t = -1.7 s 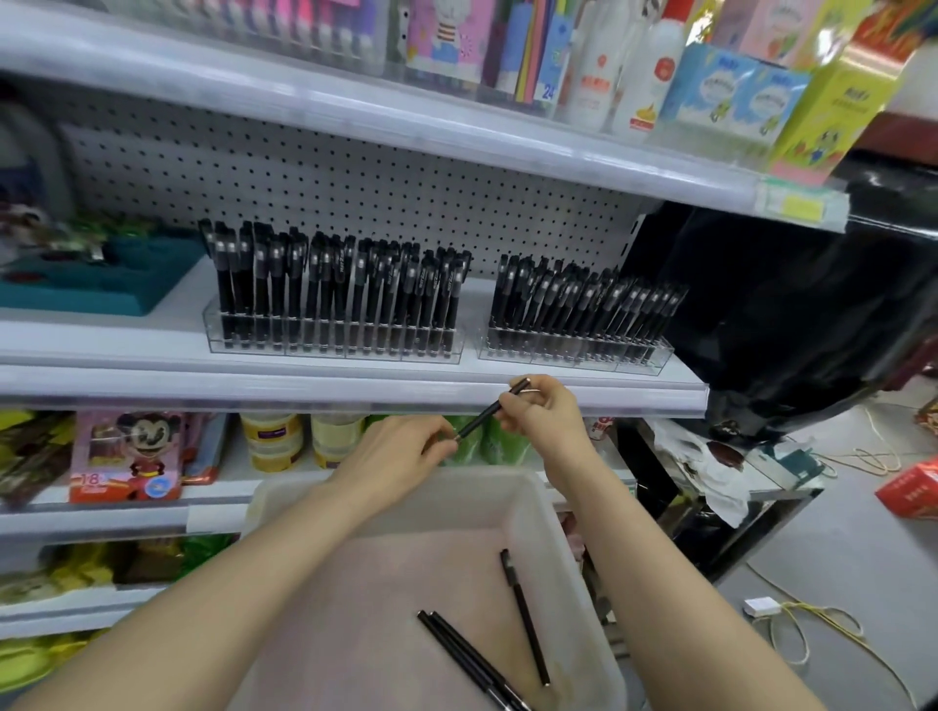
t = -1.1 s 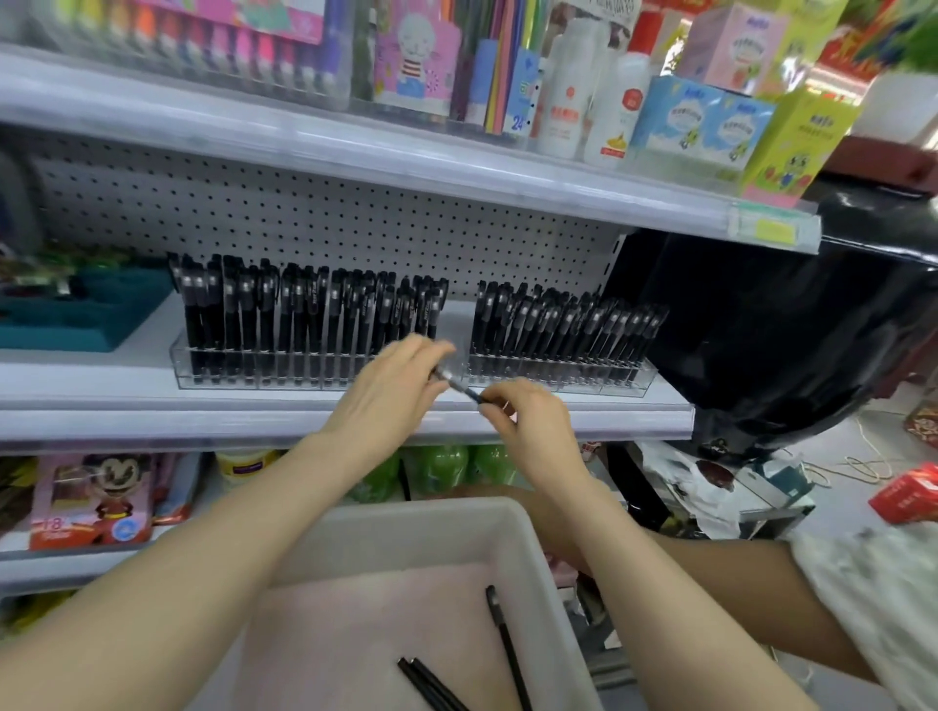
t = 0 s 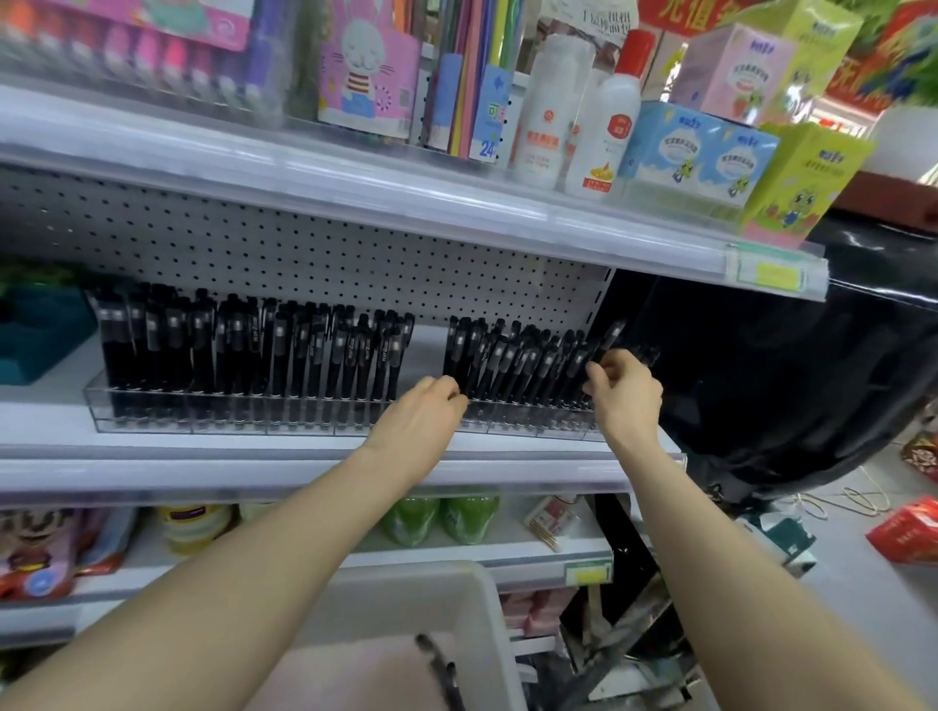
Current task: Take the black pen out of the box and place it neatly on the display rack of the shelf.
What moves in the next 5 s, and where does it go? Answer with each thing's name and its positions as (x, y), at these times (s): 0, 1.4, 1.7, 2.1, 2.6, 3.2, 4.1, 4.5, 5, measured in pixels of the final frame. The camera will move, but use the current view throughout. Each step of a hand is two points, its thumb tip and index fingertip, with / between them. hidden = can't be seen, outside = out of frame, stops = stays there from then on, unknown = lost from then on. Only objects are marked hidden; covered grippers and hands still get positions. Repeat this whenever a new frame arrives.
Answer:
black pen: (447, 683) (447, 683) (440, 670) (429, 651) (617, 418) (610, 382) hidden hidden hidden
left hand: (424, 418)/(461, 393) (306, 607)/(329, 563) (299, 636)/(328, 571) (326, 575)/(337, 565) (476, 433)/(507, 393) (477, 429)/(494, 389) (439, 465)/(459, 424) (267, 630)/(291, 570) (262, 640)/(291, 571)
right hand: (595, 362)/(595, 367) (440, 644)/(434, 630) (444, 695)/(436, 652) (436, 598)/(442, 618) (626, 400)/(624, 394) (595, 378)/(598, 390) (579, 418)/(589, 393) (384, 648)/(385, 630) outside

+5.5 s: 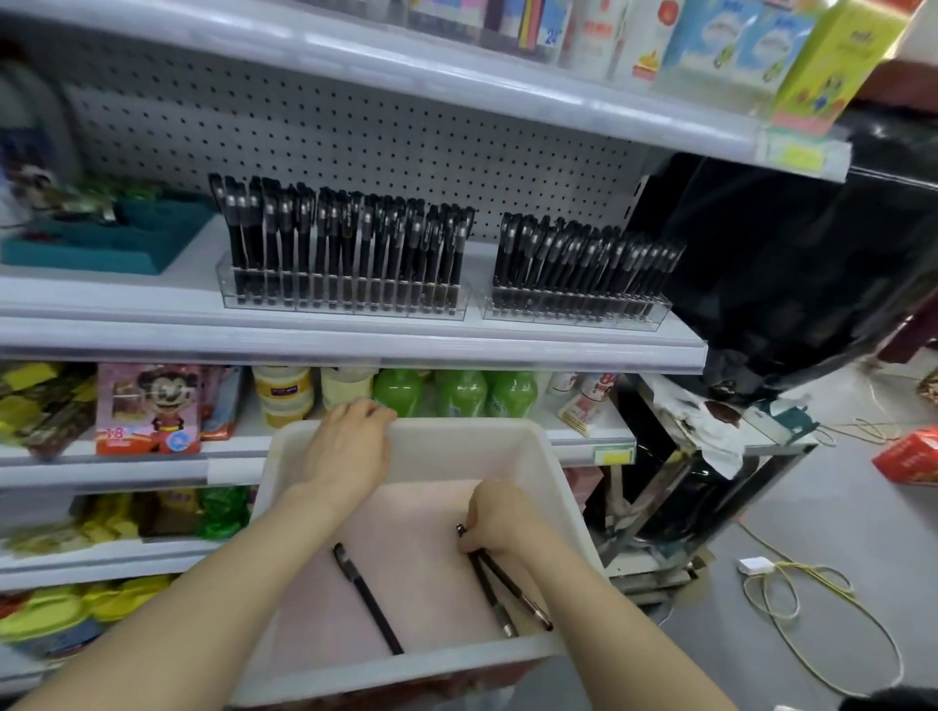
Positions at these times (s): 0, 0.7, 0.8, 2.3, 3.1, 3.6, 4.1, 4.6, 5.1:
black pen: (507, 581) (581, 330) (593, 327) hidden hidden hidden hidden hidden hidden
black pen: (488, 588) (488, 588) (488, 588) (488, 588) (482, 568) (486, 412) (598, 319) (708, 243) (671, 257)
left hand: (382, 432)/(392, 404) (548, 338)/(540, 338) (564, 327)/(562, 317) (483, 364)/(499, 327) (373, 465)/(395, 418) (456, 420)/(458, 411) (541, 345)/(540, 333) (532, 329)/(537, 292) (525, 333)/(534, 294)
right hand: (465, 542)/(477, 530) (581, 336)/(581, 325) (583, 342)/(582, 337) (592, 331)/(593, 314) (477, 526)/(468, 520) (485, 423)/(490, 421) (584, 327)/(589, 326) (691, 246)/(688, 264) (644, 267)/(646, 284)

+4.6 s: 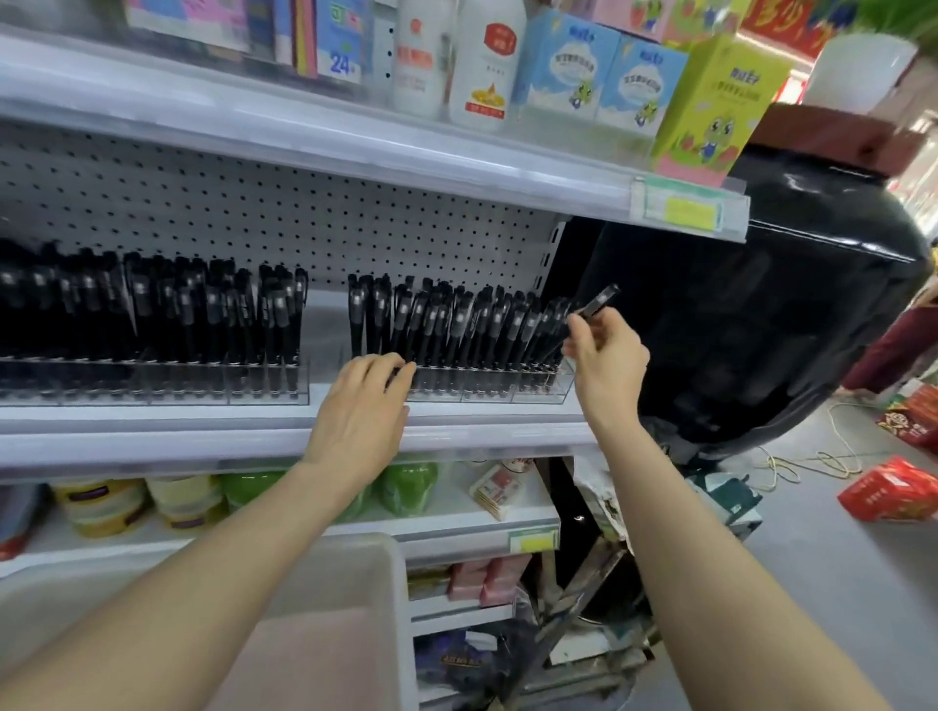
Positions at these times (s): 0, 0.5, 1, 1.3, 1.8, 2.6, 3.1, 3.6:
black pen: (580, 318) (548, 330) hidden hidden hidden hidden hidden hidden
black pen: outside outside outside outside outside outside (437, 454) (588, 319)
left hand: (396, 413)/(402, 366) (388, 417)/(400, 368) (391, 410)/(406, 364) (271, 493)/(288, 456) (115, 625)/(153, 559) (120, 608)/(164, 546) (334, 448)/(359, 408) (379, 424)/(405, 370)
right hand: (578, 314)/(577, 334) (535, 334)/(539, 353) (531, 352)/(538, 359) (386, 469)/(387, 444) outside outside (436, 458)/(440, 461) (585, 326)/(583, 330)

